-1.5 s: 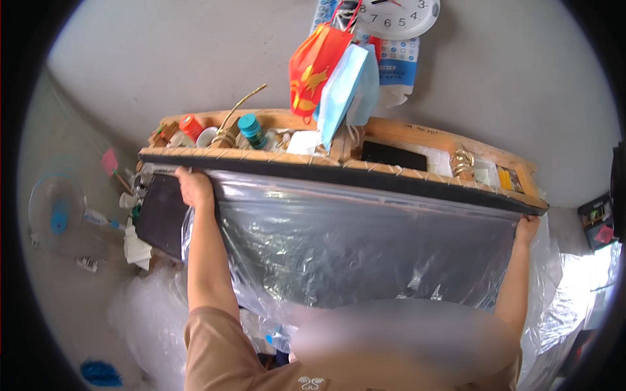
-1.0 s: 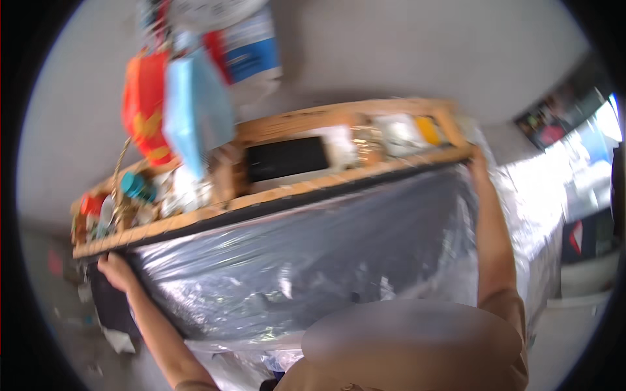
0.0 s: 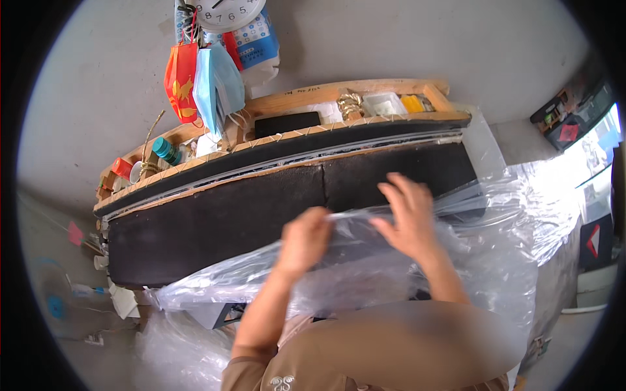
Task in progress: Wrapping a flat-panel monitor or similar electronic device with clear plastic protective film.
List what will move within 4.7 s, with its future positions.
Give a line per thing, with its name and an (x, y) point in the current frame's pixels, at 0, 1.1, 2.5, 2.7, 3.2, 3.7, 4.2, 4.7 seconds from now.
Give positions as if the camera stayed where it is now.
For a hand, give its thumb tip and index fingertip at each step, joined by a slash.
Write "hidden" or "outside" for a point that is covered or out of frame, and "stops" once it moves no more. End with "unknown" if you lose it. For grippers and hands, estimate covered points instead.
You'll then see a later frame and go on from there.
large clear plastic film sheet: (362, 264) (371, 224) (353, 267) (275, 247) (266, 229) (321, 210) (341, 264) (393, 278)
left hand: (321, 222)/(319, 215) (141, 233)/(139, 232) (109, 288)/(113, 280) (109, 264)/(112, 260) (127, 210)/(122, 213) (104, 239)/(104, 238) (160, 277)/(157, 274) (384, 226)/(387, 220)
right hand: (386, 217)/(392, 196) (483, 212)/(494, 204) (489, 166)/(490, 163) (500, 135)/(501, 133) (495, 137)/(493, 139) (473, 161)/(478, 155) (390, 231)/(386, 232) (408, 243)/(423, 219)

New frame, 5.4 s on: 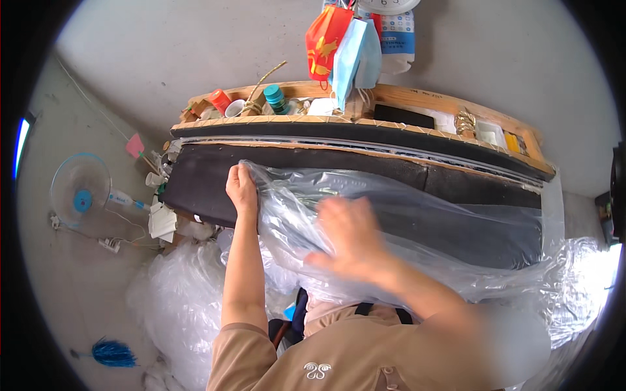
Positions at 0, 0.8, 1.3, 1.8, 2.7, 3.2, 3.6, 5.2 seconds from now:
large clear plastic film sheet: (391, 239) (391, 247) (417, 248) (422, 266) (357, 208) (420, 215) (407, 259) (390, 224)
left hand: (242, 164)/(250, 173) (195, 176)/(193, 178) (196, 175)/(194, 176) (142, 200)/(142, 197) (208, 143)/(202, 144) (163, 159)/(158, 161) (235, 224)/(233, 221) (237, 176)/(243, 183)
right hand: (320, 246)/(324, 216) (487, 280)/(480, 283) (507, 238)/(520, 228) (511, 230)/(518, 223) (552, 187)/(543, 186) (528, 216)/(537, 207) (469, 236)/(464, 233) (527, 203)/(534, 196)

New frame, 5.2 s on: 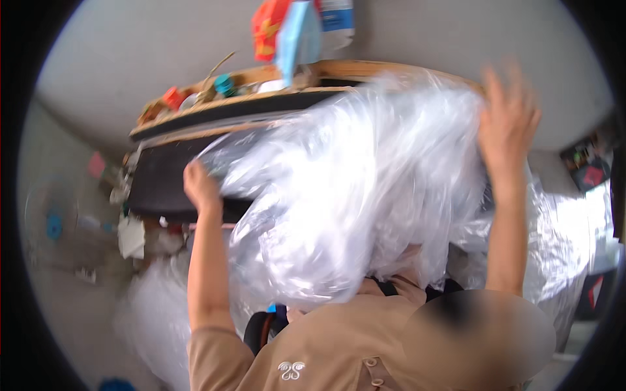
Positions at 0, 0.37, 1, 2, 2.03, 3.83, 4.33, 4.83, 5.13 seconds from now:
large clear plastic film sheet: (352, 191) (372, 206) (400, 229) (403, 213) (414, 213) (401, 224) (399, 232) (319, 196) (314, 183)
left hand: (196, 166)/(203, 173) (255, 206)/(258, 213) (217, 145)/(216, 151) (150, 178)/(148, 180) (150, 176)/(148, 178) (119, 197)/(125, 197) (114, 232)/(113, 234) (160, 165)/(159, 166) (162, 146)/(156, 148)
right hand: (477, 124)/(482, 116) (360, 259)/(354, 249) (490, 258)/(484, 247) (541, 194)/(540, 197) (565, 182)/(563, 187) (480, 205)/(491, 194) (470, 180)/(474, 172) (502, 156)/(504, 156) (501, 140)/(503, 141)

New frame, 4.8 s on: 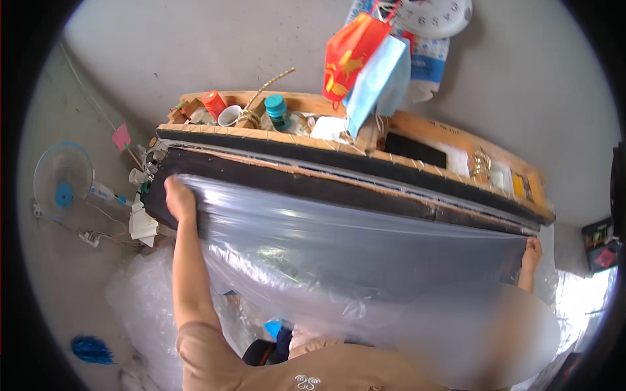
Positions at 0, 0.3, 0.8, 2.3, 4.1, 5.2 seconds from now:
large clear plastic film sheet: (347, 264) (344, 249) (403, 250) (374, 292) (390, 298) (370, 249)
left hand: (175, 180)/(175, 179) (180, 161)/(173, 161) (174, 161)/(168, 159) (212, 215)/(211, 213) (113, 247)/(107, 246) (187, 158)/(182, 157)
right hand: (530, 237)/(531, 236) (532, 219)/(533, 218) (534, 220)/(541, 220) (331, 298)/(338, 282) (479, 246)/(487, 233) (537, 212)/(529, 214)

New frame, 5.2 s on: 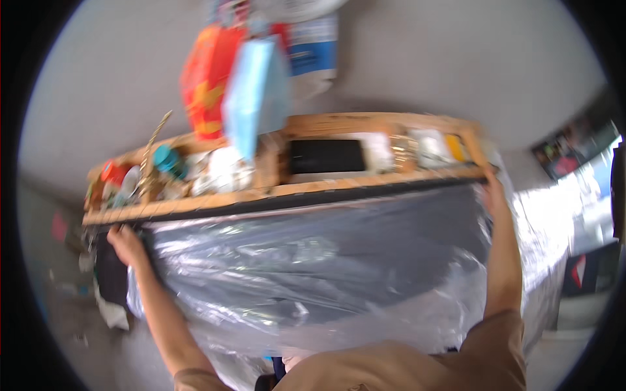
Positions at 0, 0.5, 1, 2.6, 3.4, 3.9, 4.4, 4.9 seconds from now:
large clear plastic film sheet: (318, 269) (364, 286) (401, 325) (431, 282) (420, 288) (397, 275) (381, 289) (300, 271)
left hand: (122, 226)/(118, 225) (253, 299)/(234, 278) (321, 314)/(316, 297) (125, 251)/(126, 249) (119, 260)/(118, 261) (108, 274)/(107, 274) (108, 332)/(108, 322) (124, 226)/(122, 226)
right hand: (488, 170)/(480, 173) (466, 216)/(471, 210) (391, 340)/(383, 299) (321, 350)/(312, 340) (526, 219)/(540, 207) (469, 224)/(474, 213) (462, 209)/(465, 204) (481, 172)/(481, 173)

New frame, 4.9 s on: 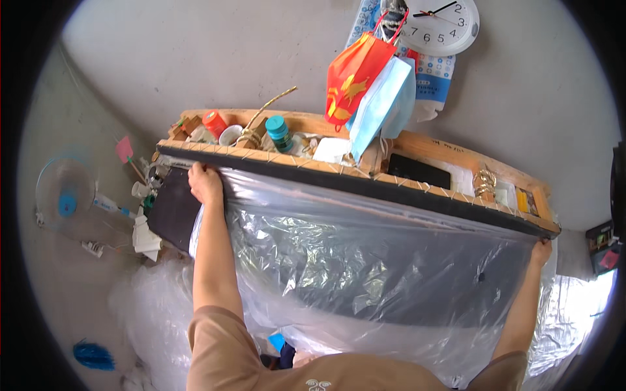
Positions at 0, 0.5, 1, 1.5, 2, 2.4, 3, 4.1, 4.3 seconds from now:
large clear plastic film sheet: (362, 269) (387, 271) (397, 279) (425, 345) (398, 374) (453, 326) (435, 324) (365, 289) (335, 287)
left hand: (206, 166)/(203, 165) (195, 164)/(187, 166) (224, 222)/(208, 193) (403, 301)/(410, 283) (93, 174)/(112, 154) (226, 188)/(226, 182) (197, 214)/(194, 216) (197, 188)/(196, 190) (192, 191)/(193, 200)
right hand: (542, 238)/(542, 239) (546, 230)/(538, 236) (535, 261)/(539, 256) (454, 321)/(456, 320) (473, 345)/(474, 338) (536, 318)/(551, 305) (546, 299)/(560, 293) (540, 270)/(543, 264) (507, 268)/(501, 256)

